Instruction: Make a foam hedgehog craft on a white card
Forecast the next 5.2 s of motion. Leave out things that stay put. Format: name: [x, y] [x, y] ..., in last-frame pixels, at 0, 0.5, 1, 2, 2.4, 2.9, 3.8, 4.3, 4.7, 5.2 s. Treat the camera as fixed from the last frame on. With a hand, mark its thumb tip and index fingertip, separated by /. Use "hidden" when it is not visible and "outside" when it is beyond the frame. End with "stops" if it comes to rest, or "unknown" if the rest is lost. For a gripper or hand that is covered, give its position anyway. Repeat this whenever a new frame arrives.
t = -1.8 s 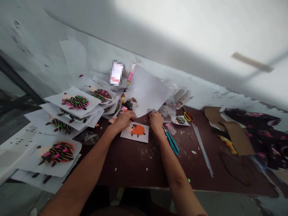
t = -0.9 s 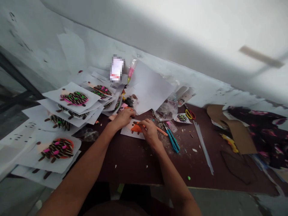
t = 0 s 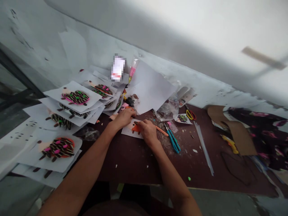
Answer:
dark striped sunflower seed: hidden hidden hidden [148, 118] [144, 122] [140, 126] [137, 124] stops
right hand: [139, 125]/[136, 124] [140, 124]/[137, 124] [154, 116]/[152, 117] [151, 119]/[147, 118] [145, 123]/[142, 123] [142, 126]/[139, 127] [141, 126]/[137, 125] [140, 126]/[137, 126] [150, 120]/[148, 121] [156, 113]/[154, 113]

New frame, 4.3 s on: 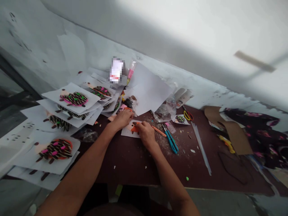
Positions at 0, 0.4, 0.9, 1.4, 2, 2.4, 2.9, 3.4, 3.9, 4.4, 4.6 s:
dark striped sunflower seed: hidden hidden hidden [151, 112] [141, 124] [136, 126] [135, 125] [135, 126] stops
right hand: [138, 127]/[135, 127] [149, 121]/[146, 121] [154, 114]/[152, 114] [150, 117]/[148, 117] [142, 125]/[139, 126] [139, 128]/[135, 127] [137, 128]/[134, 127] [137, 128]/[134, 128] [139, 126]/[137, 127] [156, 118]/[153, 118] [155, 115]/[153, 116]

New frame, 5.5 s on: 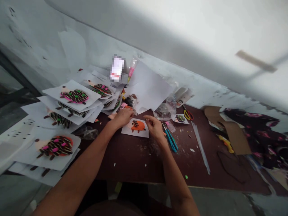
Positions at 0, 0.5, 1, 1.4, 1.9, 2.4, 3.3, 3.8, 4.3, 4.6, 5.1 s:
dark striped sunflower seed: [144, 119] [144, 122] [142, 123] [140, 123] [135, 123] [139, 128] [135, 126] stops
right hand: [147, 120]/[143, 118] [144, 124]/[141, 121] [142, 124]/[140, 123] [141, 125]/[138, 121] [139, 127]/[134, 123] [140, 128]/[137, 129] [136, 127]/[133, 128] [137, 127]/[136, 128] [157, 122]/[156, 124] [156, 120]/[154, 121] [155, 120]/[153, 120]

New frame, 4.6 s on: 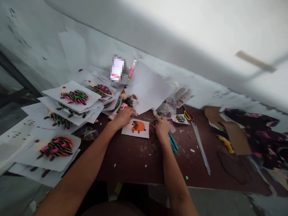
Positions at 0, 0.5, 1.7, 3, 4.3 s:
right hand: [156, 121]/[155, 121] [155, 121]/[153, 121] [136, 128]/[133, 129] [137, 128]/[134, 129] [157, 124]/[156, 125]

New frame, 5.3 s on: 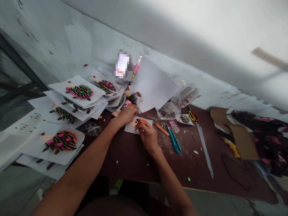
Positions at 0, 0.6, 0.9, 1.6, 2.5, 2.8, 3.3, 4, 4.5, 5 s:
right hand: [140, 127]/[135, 129] [139, 127]/[135, 128] [139, 127]/[135, 127] [139, 126]/[135, 127] [140, 128]/[136, 126] [138, 129]/[134, 127] [141, 128]/[137, 124] [160, 122]/[160, 123] stops

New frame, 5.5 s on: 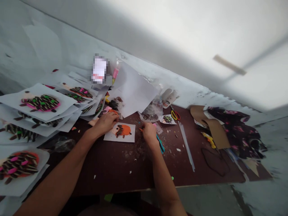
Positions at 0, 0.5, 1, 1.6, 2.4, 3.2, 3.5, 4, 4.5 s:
right hand: [142, 128]/[142, 127] [142, 126]/[140, 124] [131, 123]/[129, 124] [131, 126]/[128, 122] [130, 126]/[128, 128] [131, 126]/[128, 126] [131, 127]/[127, 125] [131, 127]/[127, 125] [134, 125]/[130, 123]

